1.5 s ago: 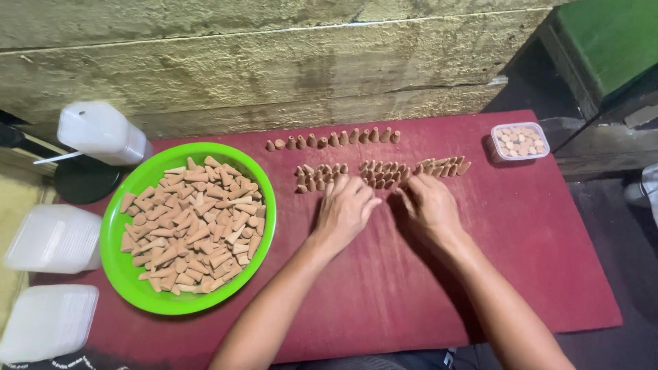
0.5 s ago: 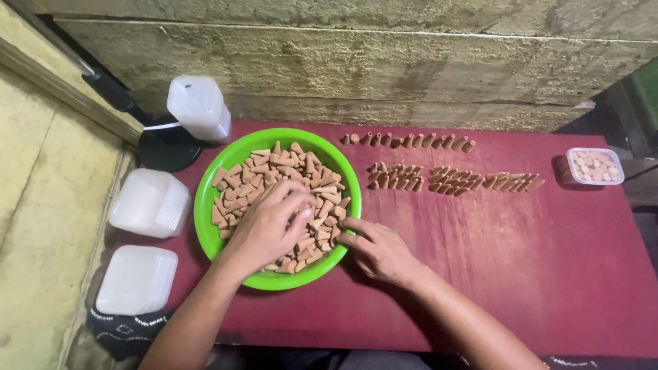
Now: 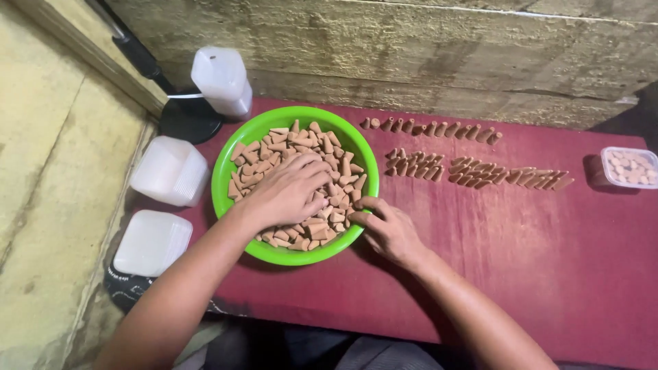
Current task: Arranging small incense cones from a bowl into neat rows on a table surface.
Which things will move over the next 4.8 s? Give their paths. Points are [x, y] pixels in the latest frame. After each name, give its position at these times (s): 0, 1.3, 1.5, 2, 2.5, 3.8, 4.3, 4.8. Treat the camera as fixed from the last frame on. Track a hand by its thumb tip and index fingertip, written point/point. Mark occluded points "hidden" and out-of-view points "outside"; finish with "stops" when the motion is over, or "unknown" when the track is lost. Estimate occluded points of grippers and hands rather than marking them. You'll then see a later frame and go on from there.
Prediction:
left hand: [325, 203]/[324, 187] [321, 210]/[324, 214] [304, 205]/[292, 216] [349, 169]/[344, 149] [310, 200]/[314, 206] [221, 199]/[228, 174] [220, 199]/[229, 173] [220, 201]/[207, 170]
right hand: [363, 226]/[349, 217] [354, 229]/[345, 213] [350, 234]/[348, 214] [356, 236]/[349, 213] [358, 235]/[349, 212] [294, 177]/[290, 155] [265, 227]/[256, 215] [263, 159]/[266, 144]

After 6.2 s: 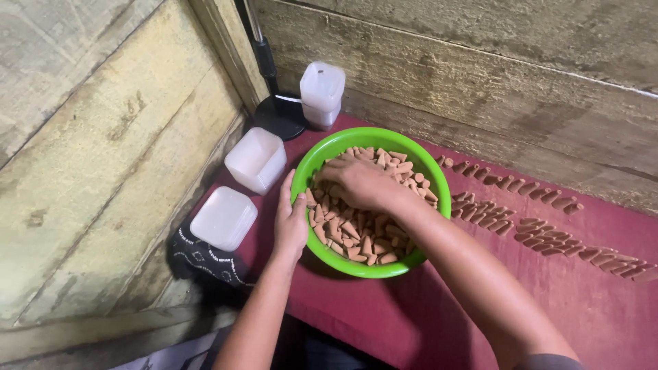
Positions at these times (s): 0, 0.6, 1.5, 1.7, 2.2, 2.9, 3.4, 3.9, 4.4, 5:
left hand: [299, 196]/[290, 169] [300, 197]/[291, 169] [379, 194]/[391, 180] [407, 232]/[428, 207] [359, 188]/[370, 167] [388, 218]/[381, 212] [425, 231]/[450, 209] [369, 193]/[373, 176] [386, 192]/[391, 183] [409, 208]/[412, 203]
right hand: [335, 186]/[323, 181] [372, 172]/[376, 161] [388, 248]/[387, 240] [412, 263]/[408, 250] stops

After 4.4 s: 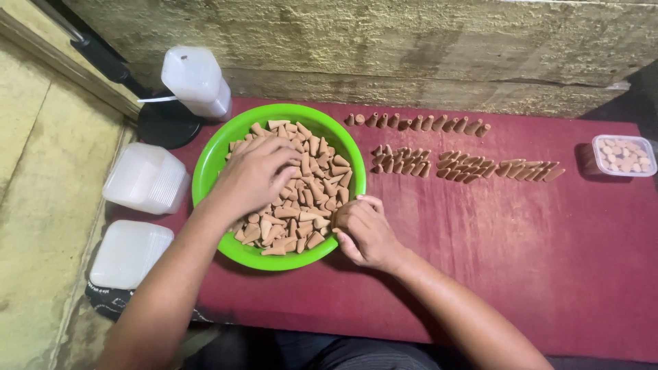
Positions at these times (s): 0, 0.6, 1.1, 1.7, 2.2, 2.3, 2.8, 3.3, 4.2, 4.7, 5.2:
small tan incense cone: hidden hidden [391, 239] [502, 209] [497, 180] [496, 179] [495, 179] [496, 179] [498, 179] [495, 182] [491, 183]
small tan incense cone: hidden [319, 172] [315, 192] [414, 219] [485, 189] [491, 183] hidden hidden hidden hidden [481, 183]
left hand: [294, 174]/[297, 162] [323, 183]/[324, 177] [317, 200]/[323, 192] [419, 230]/[427, 216] [487, 200]/[490, 193] [492, 193]/[495, 187] [486, 184]/[488, 178] [480, 184]/[484, 174] [486, 183]/[485, 178] [483, 184]/[478, 181] [412, 240]/[396, 243]
right hand: [337, 237]/[336, 228] [336, 235]/[335, 227] [392, 243]/[386, 235] [500, 215]/[503, 206] [500, 183]/[503, 174] [498, 182]/[502, 174] [496, 182]/[499, 176] [496, 185]/[499, 177] [499, 183]/[502, 175] [500, 184]/[504, 177] [514, 184]/[512, 203]

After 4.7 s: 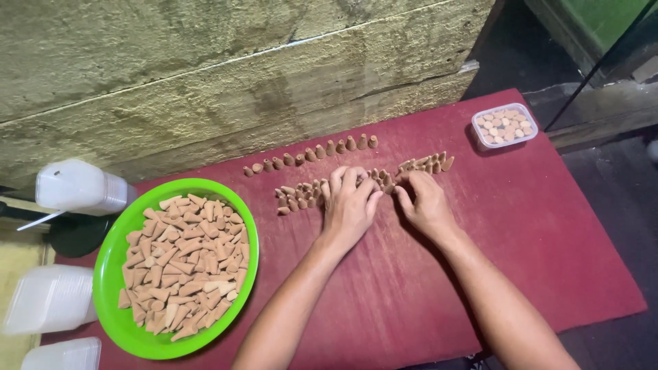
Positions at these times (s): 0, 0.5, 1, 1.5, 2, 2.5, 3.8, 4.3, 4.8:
left hand: [379, 195]/[374, 194] [321, 274]/[308, 281] [219, 343]/[229, 340] [112, 326]/[99, 312] [121, 330]/[123, 310] [126, 329]/[128, 312] [114, 335]/[122, 320] [112, 338]/[112, 320] [151, 270]/[120, 242]
right hand: [396, 189]/[396, 182] [403, 188]/[411, 205] [289, 268]/[278, 260] [168, 350]/[157, 329] [172, 262]/[157, 253] [120, 302]/[107, 262] [160, 336]/[138, 290] [151, 255]/[132, 242] [212, 218]/[200, 217]

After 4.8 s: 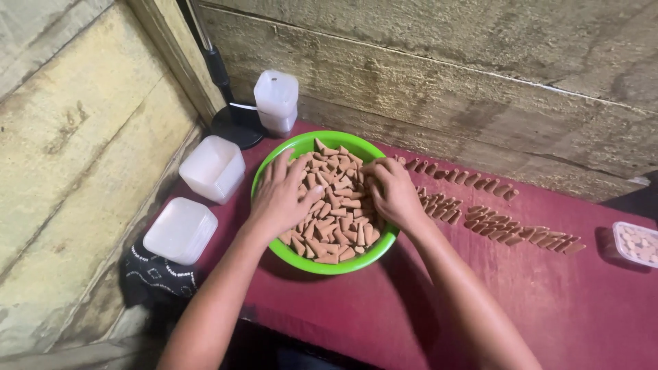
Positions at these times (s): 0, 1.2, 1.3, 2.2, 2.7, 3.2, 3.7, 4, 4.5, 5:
left hand: [319, 191]/[308, 157] [348, 262]/[359, 225] [340, 251]/[360, 220] [379, 228]/[377, 189] [326, 219]/[325, 218] [337, 214]/[334, 186] [344, 203]/[348, 185] [335, 180]/[340, 159] [290, 188]/[292, 174] [299, 195]/[301, 179]
right hand: [369, 179]/[362, 173] [383, 180]/[380, 156] [383, 179]/[382, 152] [387, 178]/[387, 151] [386, 178]/[386, 151] [386, 178]/[385, 152] [386, 176]/[385, 150] [383, 180]/[383, 152] [350, 187]/[353, 186] [334, 194]/[331, 190]

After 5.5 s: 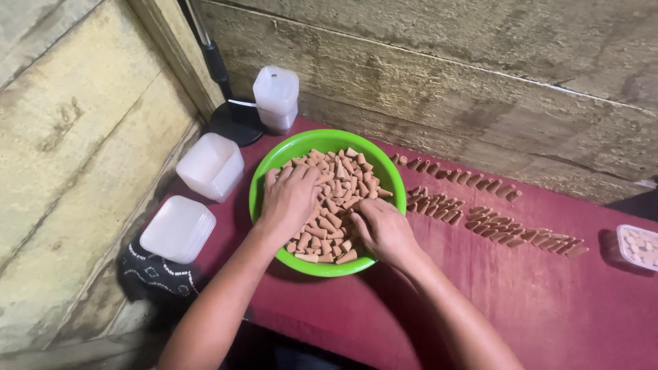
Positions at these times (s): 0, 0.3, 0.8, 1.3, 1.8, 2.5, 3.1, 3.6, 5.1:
small tan incense cone: hidden hidden hidden [329, 223] [455, 255] [492, 280] [553, 249] [543, 246] [541, 245]
small tan incense cone: hidden hidden hidden [439, 265] [539, 314] [567, 301] [592, 274] [555, 252] [551, 248]
left hand: [319, 192]/[316, 180] [317, 183]/[317, 176] [309, 215]/[313, 211] [334, 227]/[334, 218] [452, 264]/[458, 257] [489, 287]/[487, 281] [551, 259]/[552, 253] [543, 249]/[540, 244] [538, 236]/[539, 231]
right hand: [353, 217]/[355, 214] [355, 218]/[357, 217] [354, 218]/[362, 216] [439, 269]/[436, 265] [537, 315]/[534, 315] [563, 303]/[567, 298] [588, 279]/[592, 268] [554, 254]/[558, 246] [594, 263]/[598, 254]

